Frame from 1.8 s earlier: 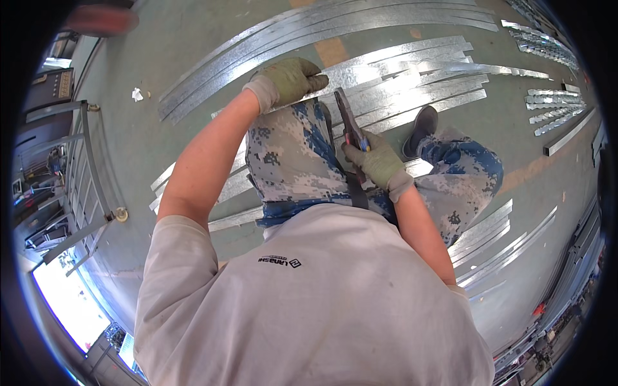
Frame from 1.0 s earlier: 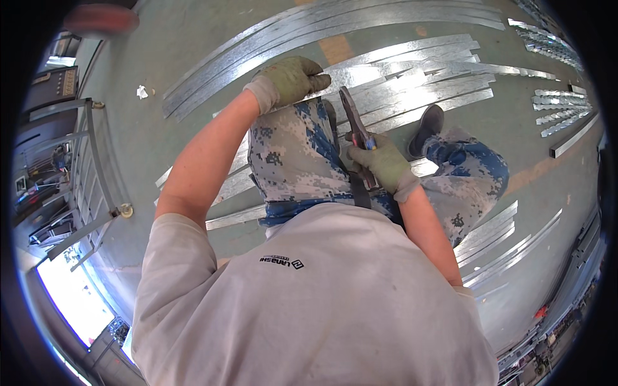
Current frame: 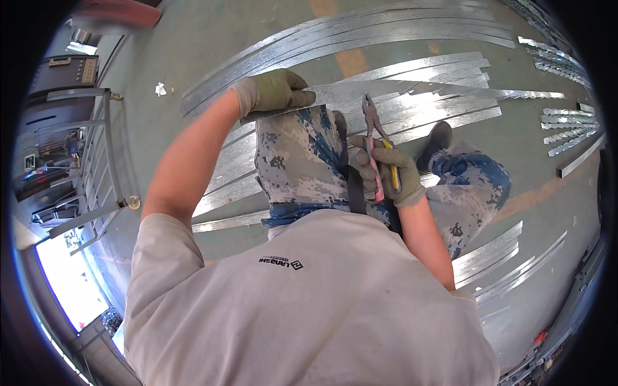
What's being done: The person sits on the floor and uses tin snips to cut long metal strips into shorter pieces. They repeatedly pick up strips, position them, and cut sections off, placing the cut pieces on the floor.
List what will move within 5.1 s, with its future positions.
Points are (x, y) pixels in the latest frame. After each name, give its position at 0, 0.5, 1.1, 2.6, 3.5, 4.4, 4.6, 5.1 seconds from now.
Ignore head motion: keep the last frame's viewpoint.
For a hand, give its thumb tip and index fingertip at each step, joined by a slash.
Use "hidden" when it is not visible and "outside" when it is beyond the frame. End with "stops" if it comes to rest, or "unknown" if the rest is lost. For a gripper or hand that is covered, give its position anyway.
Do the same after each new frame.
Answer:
pliers with red and yellow-blue handles: (376, 135) (359, 143) (359, 140) (355, 137) (386, 124) (359, 138) (354, 138) (349, 136)
long notched metal strip: (425, 88) (418, 85) (417, 83) (417, 83) (440, 73) (426, 80) stops
left hand: (313, 99)/(307, 93) (312, 101)/(306, 93) (310, 100)/(305, 96) (309, 100)/(303, 99) (311, 86)/(301, 91) stops
right hand: (377, 151)/(355, 140) (353, 166)/(354, 160) (350, 161)/(354, 159) (350, 157)/(345, 153) (395, 142)/(363, 126) (352, 161)/(353, 158) (346, 158)/(349, 157) (340, 159)/(343, 154)

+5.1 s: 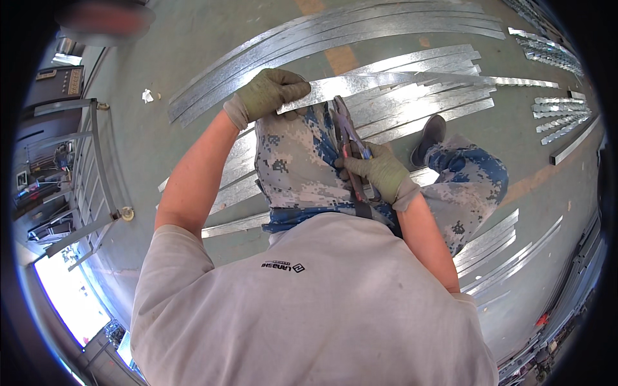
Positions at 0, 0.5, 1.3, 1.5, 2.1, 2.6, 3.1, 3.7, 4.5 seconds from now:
pliers with red and yellow-blue handles: (350, 137) (350, 137) (360, 137) (366, 135) (356, 140) (351, 141) (351, 142) (345, 142) (338, 149)
long notched metal strip: (423, 77) (422, 78) (411, 83) (411, 85) (412, 81) (412, 79) (411, 79) (416, 80) (425, 82)
left hand: (310, 86)/(307, 90) (308, 88)/(304, 92) (307, 93)/(300, 98) (307, 93)/(300, 98) (311, 105)/(304, 103) (312, 104)/(305, 101) (310, 103)/(307, 100) (302, 101)/(299, 101) (313, 86)/(309, 87)
right hand: (341, 161)/(344, 156) (344, 161)/(345, 154) (365, 162)/(362, 161) (368, 154)/(370, 159) (355, 160)/(354, 158) (349, 166)/(348, 160) (350, 167)/(345, 162) (355, 164)/(332, 160) (334, 173)/(329, 162)

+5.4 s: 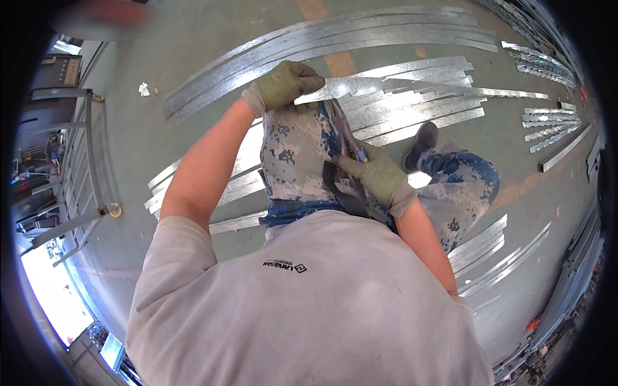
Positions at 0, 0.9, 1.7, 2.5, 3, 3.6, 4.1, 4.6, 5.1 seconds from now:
pliers with red and yellow-blue handles: (348, 140) (345, 137) (346, 136) (352, 136) (348, 146) (383, 154) (383, 157) (388, 161) (390, 165)
long notched metal strip: (420, 85) (419, 85) (420, 87) (418, 90) (429, 92) (451, 93) (460, 94) (463, 93) (460, 83)
left hand: (325, 82)/(321, 85) (325, 88)/(321, 88) (321, 84)/(317, 85) (319, 78)/(316, 86) (319, 84)/(311, 88) (321, 83)/(317, 89) (325, 86)/(323, 88) (316, 78)/(316, 78) (307, 59)/(308, 62)
right hand: (339, 158)/(341, 155) (340, 155)/(342, 155) (338, 154)/(338, 155) (358, 155)/(326, 143) (348, 168)/(326, 155) (371, 159)/(366, 149) (368, 159)/(368, 160) (369, 166)/(375, 163) (370, 167)/(376, 165)

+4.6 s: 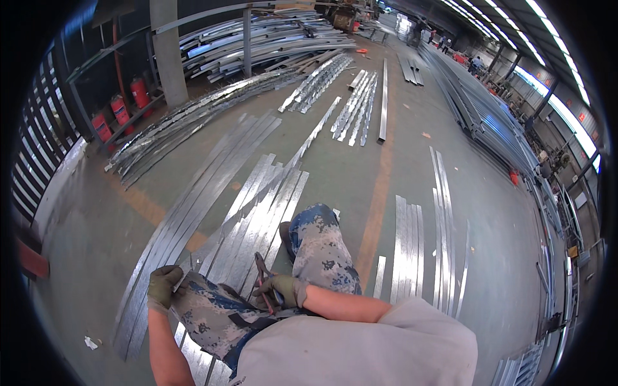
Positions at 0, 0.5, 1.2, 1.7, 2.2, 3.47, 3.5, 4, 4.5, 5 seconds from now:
pliers with red and yellow-blue handles: (264, 278) (267, 279) (271, 279) (270, 280) (270, 282) (268, 270) (267, 266) (265, 200) (242, 198) (258, 219)
long notched metal strip: (270, 186) (264, 183) (233, 204) (242, 216) (244, 224) (259, 228) stops
left hand: (179, 270)/(181, 269) (166, 262)/(169, 263) (145, 274)/(146, 275) (165, 304)/(163, 303) (158, 318)/(156, 317) (242, 355)/(248, 354) (244, 355)/(250, 354) (233, 357)/(238, 359) (253, 344)/(255, 347) (246, 336)/(247, 341)
right hand: (256, 292)/(259, 287) (258, 292)/(261, 287) (262, 289)/(264, 288) (262, 290)/(262, 288) (261, 291)/(262, 287) (260, 279)/(261, 278) (259, 276)/(260, 275) (255, 209)/(258, 207) (236, 204)/(237, 207) (251, 217)/(250, 222)

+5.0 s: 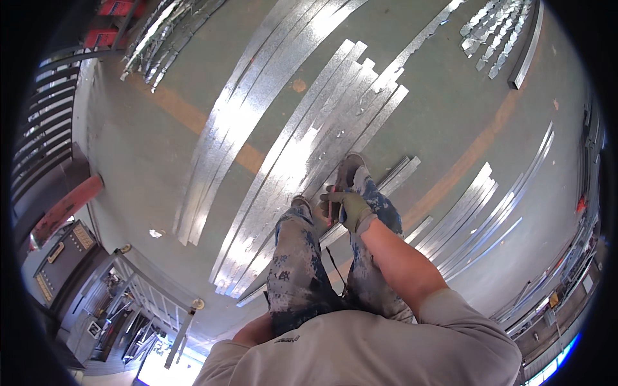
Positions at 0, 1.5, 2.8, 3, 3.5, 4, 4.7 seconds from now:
pliers with red and yellow-blue handles: (335, 198) (339, 34) (386, 74) (387, 76) (389, 72) (394, 90) (347, 91)
long notched metal strip: (343, 132) (343, 132) (343, 132) (343, 132) (346, 117) (342, 160) (313, 168)
small wooden folding stool: hidden (235, 26) (287, 38) (287, 38) (287, 38) hidden hidden
left hand: (302, 276)/(301, 273) (258, 38)/(256, 32) (412, 27)/(416, 18) (428, 38)/(426, 35) (438, 35)/(433, 33) (457, 82)/(453, 79) (427, 55)/(427, 54)
right hand: (328, 196)/(325, 195) (328, 28)/(326, 32) (382, 63)/(379, 66) (385, 65)/(382, 66) (386, 53)/(379, 54) (390, 67)/(405, 80) (344, 58)/(375, 80)

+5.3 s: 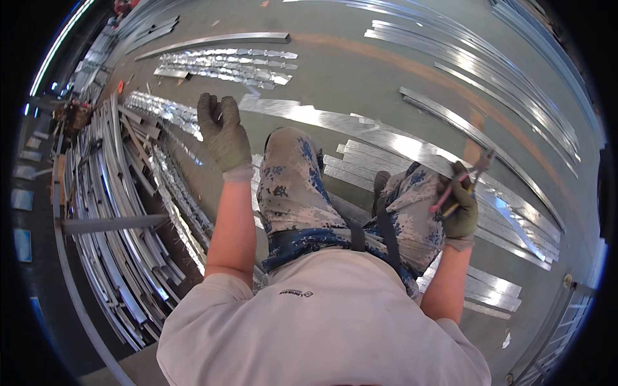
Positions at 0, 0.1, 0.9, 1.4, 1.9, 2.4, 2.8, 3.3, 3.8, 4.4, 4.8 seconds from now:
pliers with red and yellow-blue handles: (465, 181) (478, 185) (502, 214) (496, 219) (370, 191) (368, 188) (372, 189) (369, 188) (369, 190) (383, 185) (385, 177)
long notched metal strip: (430, 156) (436, 157) (460, 177) (462, 173) (455, 171) (459, 173) (461, 179) (459, 182) (461, 184) (467, 185) (471, 186)
left hand: (230, 98)/(212, 96) (232, 97)/(226, 98) (349, 119)/(363, 125) (366, 103)/(376, 111) (372, 115)/(379, 124) (378, 120)/(385, 129) (379, 128)/(387, 133) (381, 130)/(385, 138) (381, 136)/(369, 156) (391, 139)/(376, 157) (390, 132)/(379, 151)
right hand: (458, 184)/(456, 166) (471, 188)/(469, 170) (500, 214)/(501, 200) (490, 220)/(490, 204) (357, 203)/(357, 204) (355, 195)/(356, 200) (357, 195)/(359, 198) (354, 192)/(356, 191) (347, 197)/(358, 190) (368, 202)/(387, 200) (364, 192)/(388, 193)

